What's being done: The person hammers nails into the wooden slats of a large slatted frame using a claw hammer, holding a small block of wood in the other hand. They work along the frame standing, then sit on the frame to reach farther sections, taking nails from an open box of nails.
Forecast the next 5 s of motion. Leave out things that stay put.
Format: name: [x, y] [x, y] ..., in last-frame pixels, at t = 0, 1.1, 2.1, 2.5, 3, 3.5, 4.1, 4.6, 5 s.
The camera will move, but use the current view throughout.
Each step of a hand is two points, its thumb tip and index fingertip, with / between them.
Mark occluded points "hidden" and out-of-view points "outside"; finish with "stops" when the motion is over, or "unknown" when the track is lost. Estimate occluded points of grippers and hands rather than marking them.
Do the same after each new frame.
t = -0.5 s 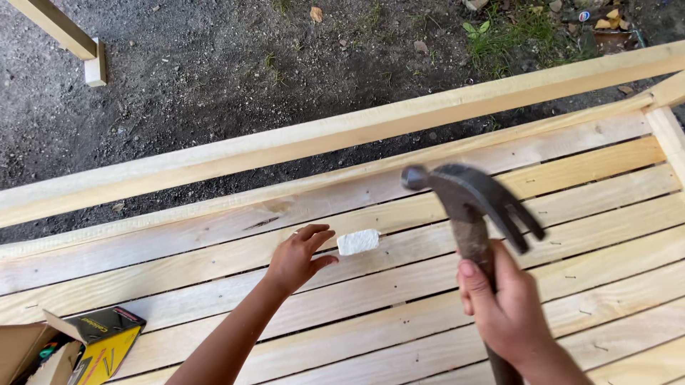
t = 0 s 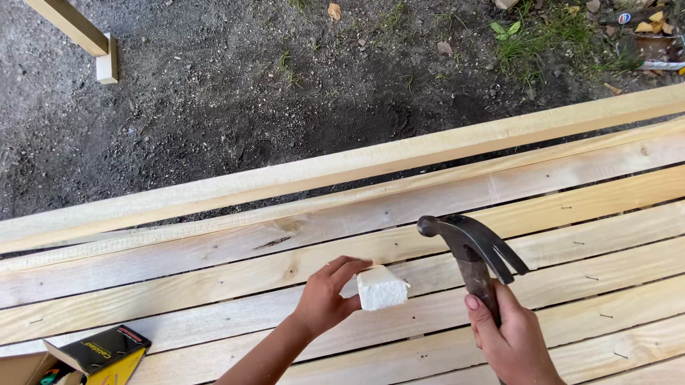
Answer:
claw hammer: [477, 280] [439, 269] [454, 290] [451, 289] [518, 334] [545, 297] [500, 328] [471, 320] [450, 316]
tapered wooden block: [380, 287] [379, 284] [296, 267] [329, 259] [375, 253] [384, 252] [320, 267] stops
left hand: [370, 297]/[369, 264] [355, 288]/[365, 267] [286, 259]/[287, 257] [359, 272]/[349, 252] [402, 267]/[387, 249] [396, 276]/[386, 248] [340, 281]/[324, 261] [335, 269]/[321, 263] [329, 265]/[316, 263]
right hand: [466, 299]/[467, 301] [427, 276]/[437, 270] [442, 287]/[452, 292] [439, 288]/[449, 296] [498, 360]/[482, 289] [536, 338]/[524, 326] [493, 340]/[491, 350] [460, 331]/[462, 336] [438, 318]/[453, 319]

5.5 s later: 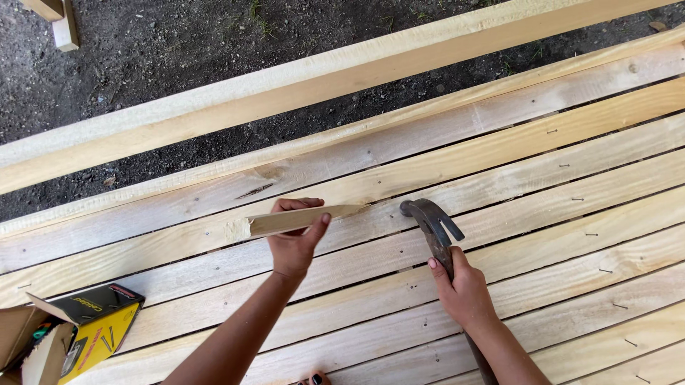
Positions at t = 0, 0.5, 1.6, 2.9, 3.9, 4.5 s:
claw hammer: [444, 257] [472, 288] [433, 256] [530, 238] [383, 231] [378, 250]
tapered wooden block: [291, 220] [284, 231] [299, 223] [248, 209] [172, 207] [214, 200]
left hand: [326, 216]/[308, 209] [346, 215]/[335, 217] [355, 213]/[330, 208] [249, 226]/[241, 213] [147, 224]/[165, 191] [195, 223]/[201, 182]
right hand: [432, 260]/[443, 257] [460, 301]/[465, 287] [423, 261]/[437, 262] [518, 247]/[538, 263] [370, 234]/[381, 235] [372, 260]/[383, 247]

